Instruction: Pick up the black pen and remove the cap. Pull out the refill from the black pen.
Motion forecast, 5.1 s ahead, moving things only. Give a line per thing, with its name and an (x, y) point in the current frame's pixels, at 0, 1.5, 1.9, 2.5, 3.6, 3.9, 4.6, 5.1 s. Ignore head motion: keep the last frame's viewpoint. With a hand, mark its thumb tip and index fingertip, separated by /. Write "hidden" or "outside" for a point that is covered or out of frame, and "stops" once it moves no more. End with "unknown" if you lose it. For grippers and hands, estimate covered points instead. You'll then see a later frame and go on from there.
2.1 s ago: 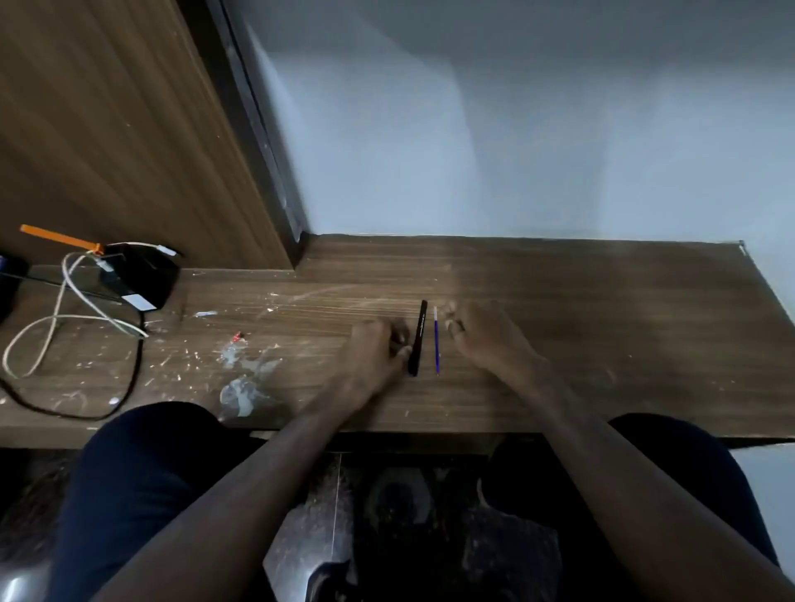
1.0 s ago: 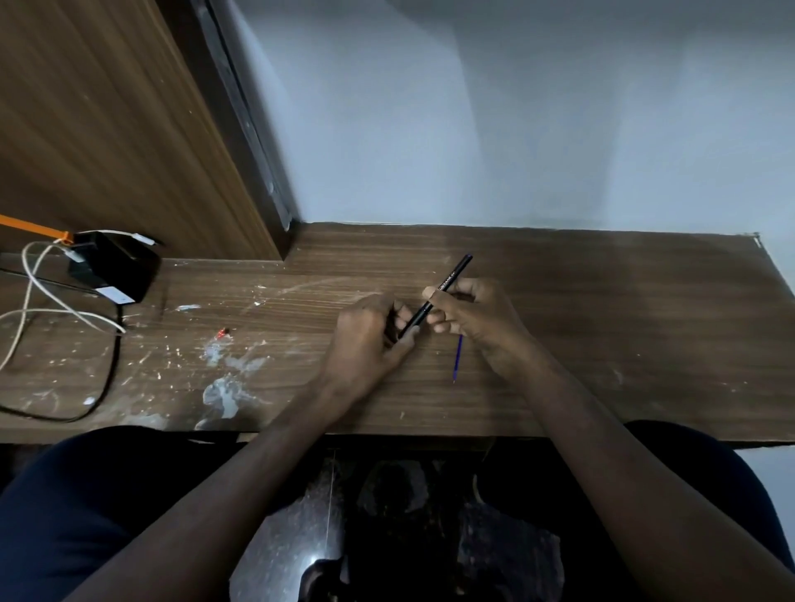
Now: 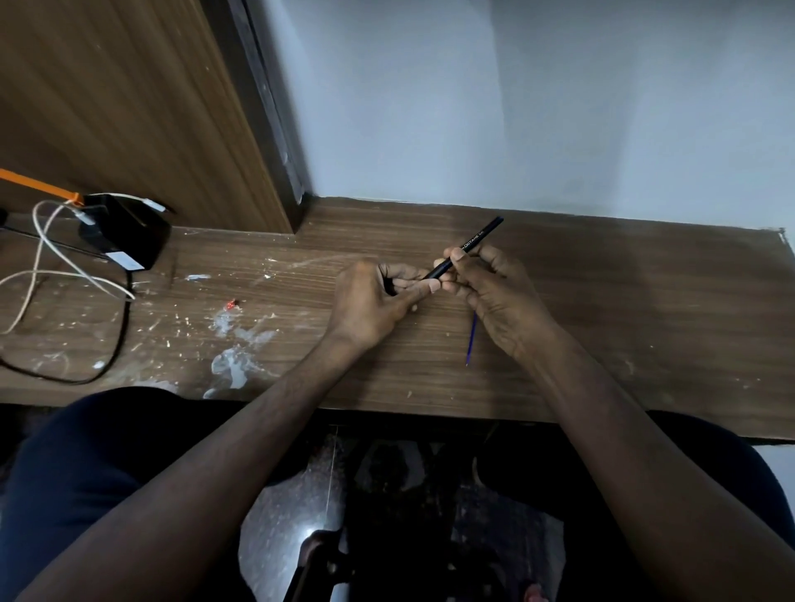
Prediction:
black pen barrel: (472, 242) (472, 256) (464, 263) (473, 261) (431, 282) (439, 304) (445, 320) (445, 327)
black pen cap: (427, 278) (411, 305) (411, 316) hidden (422, 314) stops
pen grip section with blue tip: hidden (436, 295) (431, 299) (434, 281) (397, 261) (410, 278) (416, 279) (417, 282)
left hand: (435, 282)/(429, 278) (407, 314)/(401, 311) (405, 317)/(406, 305) (424, 287)/(412, 299) (387, 248)/(390, 261) (404, 261)/(405, 273) (409, 266)/(422, 271) (416, 272)/(415, 281)
right hand: (452, 256)/(443, 257) (452, 266)/(444, 273) (446, 273)/(441, 279) (447, 267)/(439, 277) (444, 292)/(441, 286) (427, 292)/(427, 303) (432, 298)/(418, 311) (433, 296)/(414, 312)

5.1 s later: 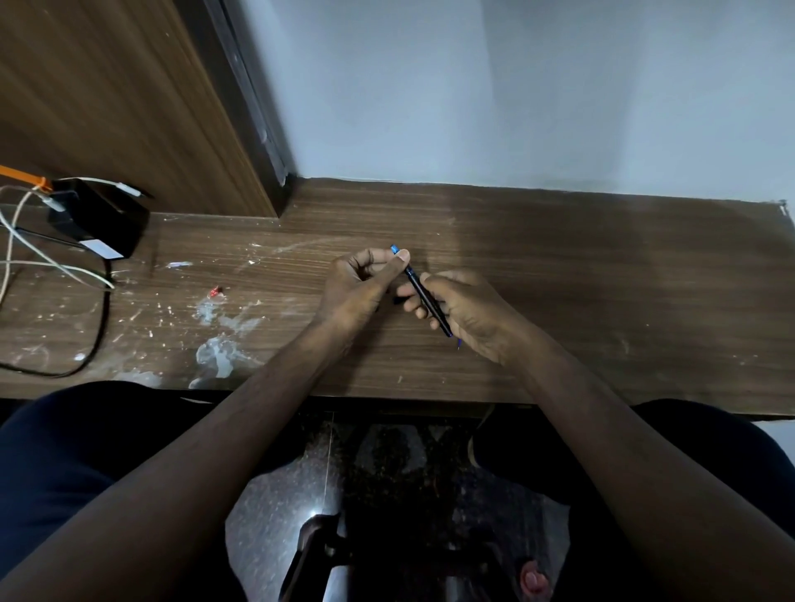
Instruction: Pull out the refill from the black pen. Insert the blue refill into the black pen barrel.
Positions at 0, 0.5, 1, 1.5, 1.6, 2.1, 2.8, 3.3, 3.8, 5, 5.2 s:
black pen barrel: (434, 309) (435, 312) (442, 315) (438, 317) (428, 316) (431, 319) (427, 314) (402, 319) (408, 320) (405, 328) (405, 326)
pen grip section with blue tip: (404, 263) (401, 263) (370, 241) (393, 275) (387, 270) (383, 288) (373, 291) stops
dark ink refill: hidden hidden (406, 277) (431, 257) (434, 250) (438, 262) (440, 264) (463, 265) (443, 304) (435, 312) (435, 312)
left hand: (402, 253)/(402, 263) (404, 252)/(400, 264) (368, 227)/(366, 243) (431, 284)/(411, 293) (431, 289)/(400, 284) (382, 283)/(385, 285) (431, 325)/(420, 331) (401, 337)/(390, 342) (406, 338)/(393, 342) stops
right hand: (420, 278)/(401, 295) (407, 298)/(413, 285) (420, 289)/(408, 296) (419, 277)/(427, 271) (422, 271)/(428, 265) (429, 278)/(434, 275) (427, 281)/(433, 278) (470, 252)/(473, 255) (442, 285)/(454, 281) (470, 326)/(466, 322) (465, 320)/(466, 319)

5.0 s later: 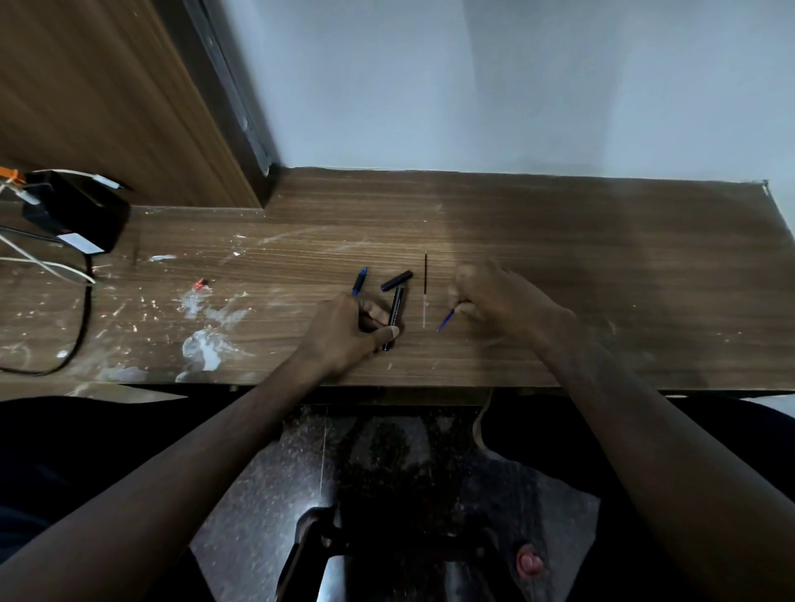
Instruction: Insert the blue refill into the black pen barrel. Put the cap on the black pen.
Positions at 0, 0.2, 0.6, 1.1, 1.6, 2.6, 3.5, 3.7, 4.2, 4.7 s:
black pen barrel: (394, 315) (394, 313) (398, 307) (404, 307) (395, 307) (328, 300) (364, 304) (371, 306) stops
pen grip section with blue tip: (359, 282) (359, 282) (359, 282) (359, 282) (359, 282) (359, 287) (425, 241) (427, 248) (416, 259) (402, 273)
blue ink refill: (448, 318) (439, 310) (436, 251) (441, 254) (401, 266) (287, 269) (357, 276) (372, 278) (376, 284) hidden
left hand: (396, 330)/(388, 329) (396, 329)/(388, 326) (397, 324)/(391, 322) (401, 327)/(396, 321) (392, 323)/(386, 323) (329, 320)/(320, 324) (356, 322)/(353, 320) (362, 324)/(359, 321) stops
right hand: (459, 312)/(455, 308) (454, 306)/(454, 305) (444, 243)/(443, 250) (453, 238)/(445, 245) (402, 279)/(404, 277) (371, 289)/(357, 278) (425, 242)/(419, 247) (430, 246)/(429, 246) (416, 259)/(415, 258) (400, 276)/(398, 278)

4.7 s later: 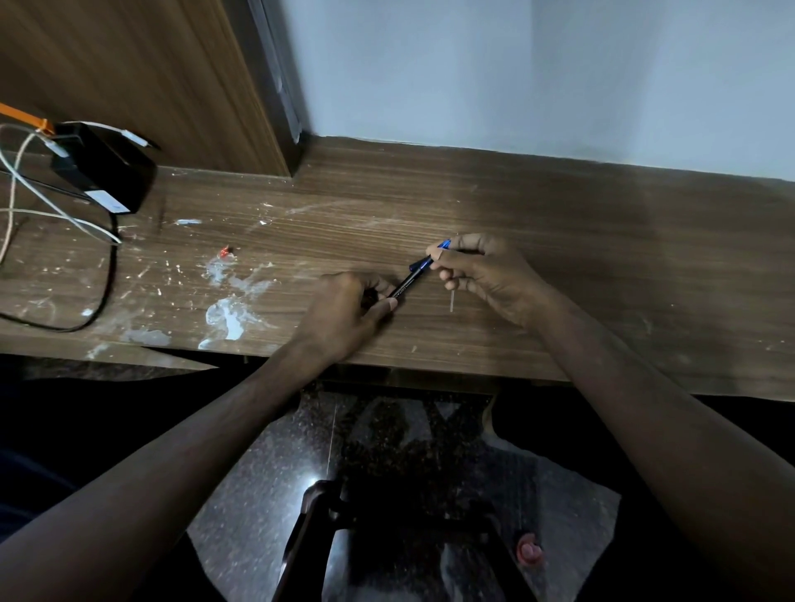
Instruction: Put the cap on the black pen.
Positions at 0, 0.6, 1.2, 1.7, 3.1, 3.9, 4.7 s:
black pen barrel: (404, 287) (407, 280) (406, 278) (406, 279) (408, 280) (405, 280) (386, 268)
pen grip section with blue tip: (436, 253) (434, 252) (433, 251) (436, 250) (434, 251) (433, 250) (410, 234)
left hand: (394, 300)/(393, 301) (397, 293)/(397, 292) (396, 292)/(397, 290) (397, 293)/(398, 293) (399, 293)/(399, 292) (398, 296)/(395, 295) (380, 285)/(378, 286)
right hand: (433, 257)/(430, 259) (436, 238)/(436, 246) (436, 237)/(441, 250) (442, 229)/(434, 236) (437, 234)/(439, 242) (440, 226)/(436, 241) (437, 281)/(426, 274)

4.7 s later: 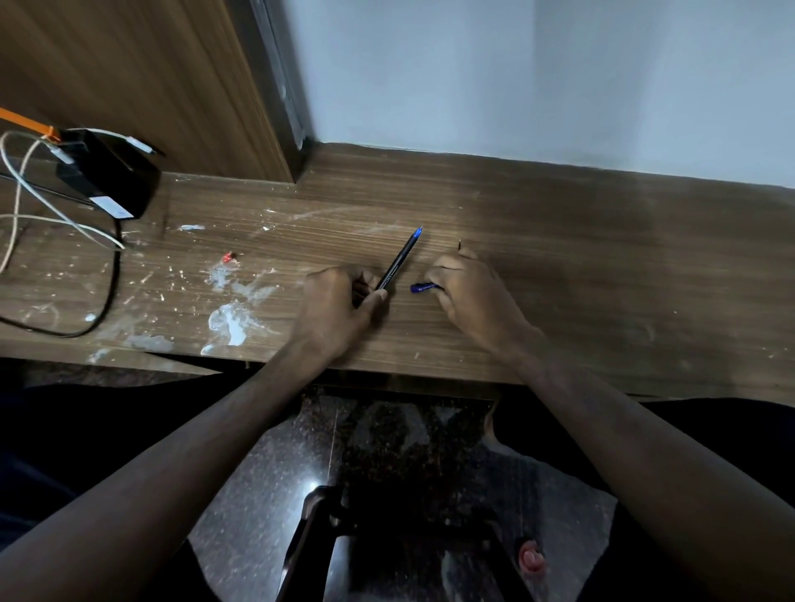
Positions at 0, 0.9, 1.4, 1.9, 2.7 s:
black pen barrel: (389, 274) (399, 277) (410, 284) (421, 252) (420, 286)
black pen cap: (424, 287) (462, 223) (442, 249) (428, 214) (422, 243)
pen grip section with blue tip: (412, 241) (429, 247) hidden hidden hidden
left hand: (382, 292)/(380, 292) (392, 295)/(390, 294) (400, 302)/(397, 306) (420, 277)/(417, 286) (404, 269)/(400, 254)
right hand: (439, 288)/(428, 281) (465, 227)/(476, 215) (441, 245)/(453, 241) (412, 255)/(429, 240) (438, 250)/(447, 254)

